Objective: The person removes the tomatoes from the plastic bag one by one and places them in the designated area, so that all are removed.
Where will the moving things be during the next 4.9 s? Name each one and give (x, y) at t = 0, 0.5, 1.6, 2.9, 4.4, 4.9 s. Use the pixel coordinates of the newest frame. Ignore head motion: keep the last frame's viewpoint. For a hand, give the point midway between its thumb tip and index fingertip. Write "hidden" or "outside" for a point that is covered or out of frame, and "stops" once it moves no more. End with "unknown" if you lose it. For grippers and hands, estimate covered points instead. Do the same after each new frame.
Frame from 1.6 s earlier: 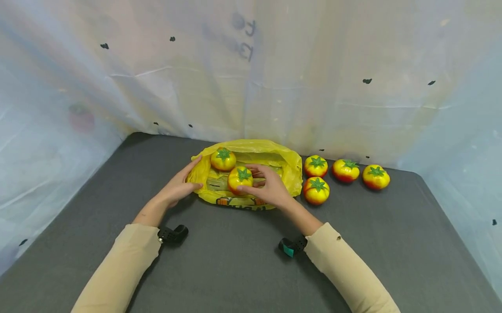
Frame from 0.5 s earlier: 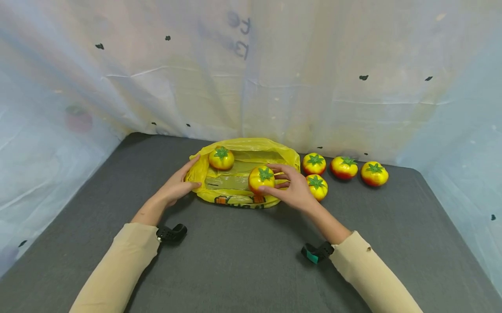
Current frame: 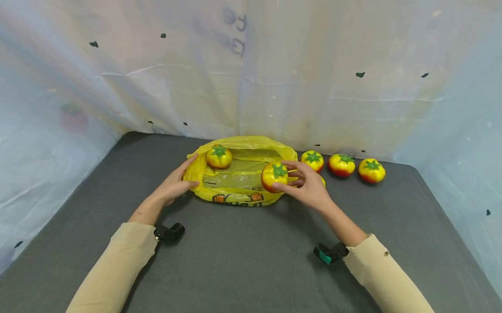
yellow-red tomato: (275, 177) (293, 175) (324, 172) (342, 185) stops
right hand: (275, 175) (295, 172) (327, 169) (344, 180) (341, 160) (319, 150)

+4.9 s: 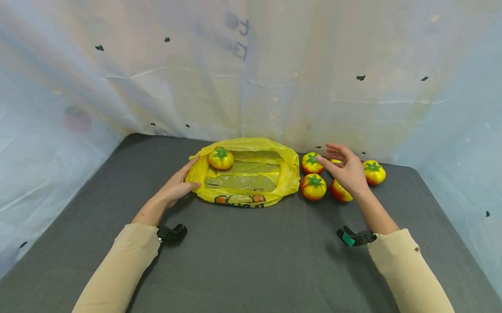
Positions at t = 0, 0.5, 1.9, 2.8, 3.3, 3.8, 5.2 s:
right hand: (320, 151) (301, 149) (255, 156) (233, 160) (221, 159) (217, 157) (222, 165)

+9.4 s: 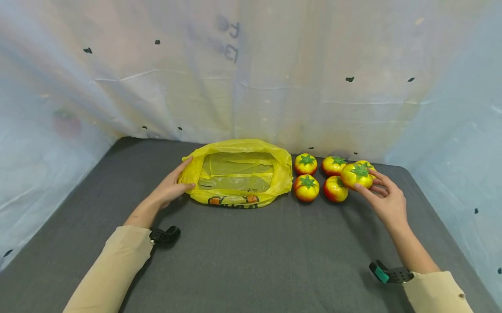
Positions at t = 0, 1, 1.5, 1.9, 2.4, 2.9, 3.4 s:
yellow-red tomato: (357, 177) (367, 191) stops
right hand: (361, 177) (372, 190) (375, 192) (378, 191) (378, 181) (362, 174) (338, 174)

